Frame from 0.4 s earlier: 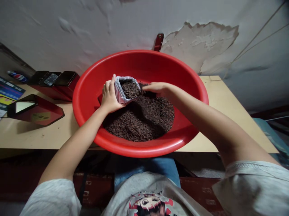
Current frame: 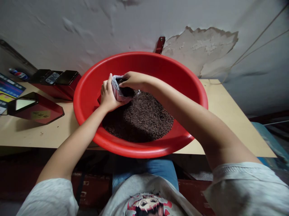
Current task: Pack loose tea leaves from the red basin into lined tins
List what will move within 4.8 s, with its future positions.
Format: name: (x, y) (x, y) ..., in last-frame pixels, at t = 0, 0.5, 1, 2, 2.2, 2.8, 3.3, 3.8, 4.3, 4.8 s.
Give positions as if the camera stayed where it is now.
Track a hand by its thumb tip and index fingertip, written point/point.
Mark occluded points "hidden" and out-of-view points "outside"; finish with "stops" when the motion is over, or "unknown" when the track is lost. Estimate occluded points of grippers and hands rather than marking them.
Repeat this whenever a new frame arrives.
red tea tin: (117, 94) (118, 94) (119, 94) (117, 93) (117, 93) (117, 93) (117, 93) (117, 93) (121, 87) (130, 102)
clear plastic liner bag: (123, 89) (126, 89) (126, 89) (120, 88) (123, 87) (124, 88) (123, 87) (123, 87) (121, 80) (130, 92)
left hand: (131, 103)/(113, 74) (130, 103)/(113, 74) (129, 104)/(114, 74) (129, 101)/(110, 74) (129, 102)/(111, 74) (128, 103)/(111, 75) (128, 102)/(111, 74) (130, 102)/(111, 74) (128, 94)/(102, 64) (133, 106)/(115, 82)
right hand: (121, 86)/(121, 87) (139, 102)/(143, 98) (135, 119)/(137, 116) (113, 79)/(116, 79) (131, 70)/(129, 75) (134, 115)/(137, 109) (135, 82)/(137, 85) (124, 72)/(124, 76) (134, 65)/(127, 77) (140, 77)/(134, 91)

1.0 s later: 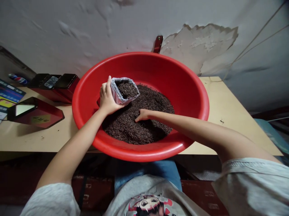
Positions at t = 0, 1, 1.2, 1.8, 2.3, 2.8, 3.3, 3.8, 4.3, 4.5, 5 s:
red tea tin: (117, 96) (115, 96) (115, 95) (115, 95) (115, 96) (115, 96) (118, 90) (128, 105) (129, 106) (127, 106) (125, 108)
clear plastic liner bag: (125, 91) (118, 91) (121, 90) (122, 90) (121, 90) (121, 89) (118, 82) (128, 94) (128, 94) (126, 92) (121, 87)
left hand: (128, 106)/(111, 76) (128, 103)/(108, 76) (128, 104)/(108, 76) (127, 105)/(109, 77) (127, 104)/(108, 77) (128, 104)/(108, 77) (125, 97)/(98, 68) (131, 108)/(113, 85) (114, 93)/(116, 95) (114, 94)/(115, 94) (103, 88)/(93, 82)
right hand: (135, 121)/(137, 118) (111, 82)/(114, 82) (128, 72)/(126, 77) (134, 117)/(137, 111) (133, 83)/(135, 86) (121, 74)/(122, 78) (131, 67)/(125, 78) (138, 78)/(132, 93) (140, 81)/(138, 76) (138, 76)/(136, 71) (137, 76)/(134, 68)

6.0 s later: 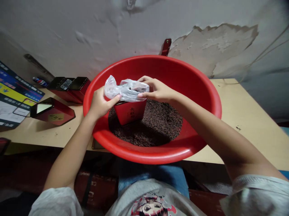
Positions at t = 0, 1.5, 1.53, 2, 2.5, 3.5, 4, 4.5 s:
red tea tin: (131, 109) (125, 111) (125, 111) (127, 109) (124, 114) (121, 116) (123, 117) (125, 117)
clear plastic liner bag: (126, 89) (123, 86) (122, 85) (119, 93) (120, 104) (119, 103) (122, 109) (122, 107)
left hand: (121, 96)/(115, 92) (111, 103)/(108, 108) (107, 100)/(105, 106) (123, 133)/(112, 128) unknown
right hand: (137, 98)/(135, 92) (146, 71)/(147, 79) (146, 69)/(145, 78) (130, 122)/(139, 83) (132, 129)/(129, 93) (125, 106)/(127, 106) (128, 102)/(128, 107) (129, 104)/(127, 105)

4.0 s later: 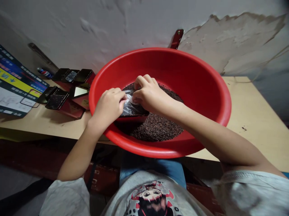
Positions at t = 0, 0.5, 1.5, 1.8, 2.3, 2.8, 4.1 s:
black tin lid with gold emblem: (104, 138) (104, 138) (104, 138) (104, 138) (104, 135) (104, 133) (127, 95)
clear plastic liner bag: (130, 103) (129, 101) (127, 100) (132, 101) (133, 104) (125, 100) hidden
left hand: (125, 100)/(127, 100) (135, 117)/(133, 102) (137, 113)/(131, 108) (133, 100)/(132, 90) (133, 99)/(131, 97) (101, 138)/(94, 138) (113, 110)/(119, 95)
right hand: (136, 96)/(135, 102) (137, 99)/(134, 100) (134, 107)/(133, 106) (132, 115)/(128, 92) (132, 118)/(128, 99) (131, 117)/(127, 89) (138, 88)/(136, 76)

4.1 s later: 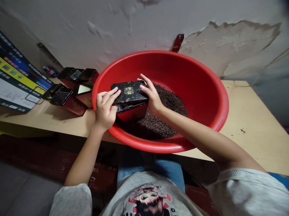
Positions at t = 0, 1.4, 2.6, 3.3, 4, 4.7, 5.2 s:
red tea tin: (132, 110) (132, 110) (136, 103) (267, 100) (231, 99) (237, 99) (237, 99)
black tin lid with gold emblem: (129, 92) (130, 94) (137, 85) outside (242, 90) stops
left hand: (115, 105)/(122, 91) (112, 94)/(113, 82) (106, 94)/(104, 81) (151, 133)/(154, 129) (150, 131)/(150, 127) (109, 104)/(112, 104) (89, 100)/(86, 94)
right hand: (140, 85)/(138, 74) (135, 81)/(133, 79) (144, 106)/(148, 78) (261, 97)/outside (221, 99)/(252, 101) (234, 116)/(237, 117) (159, 127)/(158, 128)

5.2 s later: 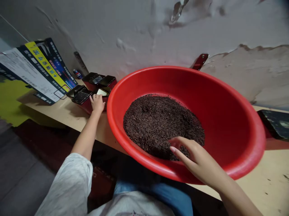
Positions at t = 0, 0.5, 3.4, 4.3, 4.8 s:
red tea tin: (103, 100) (96, 102) (162, 118) (170, 111) (169, 113)
black tin lid with gold emblem: (101, 93) (83, 94) (102, 120) (112, 131) (112, 131)
clear plastic liner bag: hidden hidden (155, 114) (167, 108) (162, 112)
left hand: (104, 102)/(102, 96) (98, 100)/(91, 96) (103, 122)/(100, 116) (166, 113)/(161, 119) (157, 111)/(154, 99)
right hand: (171, 146)/(169, 146) (171, 143)/(171, 146) (170, 135)/(180, 106) (175, 126)/(184, 102) (177, 129)/(181, 104)

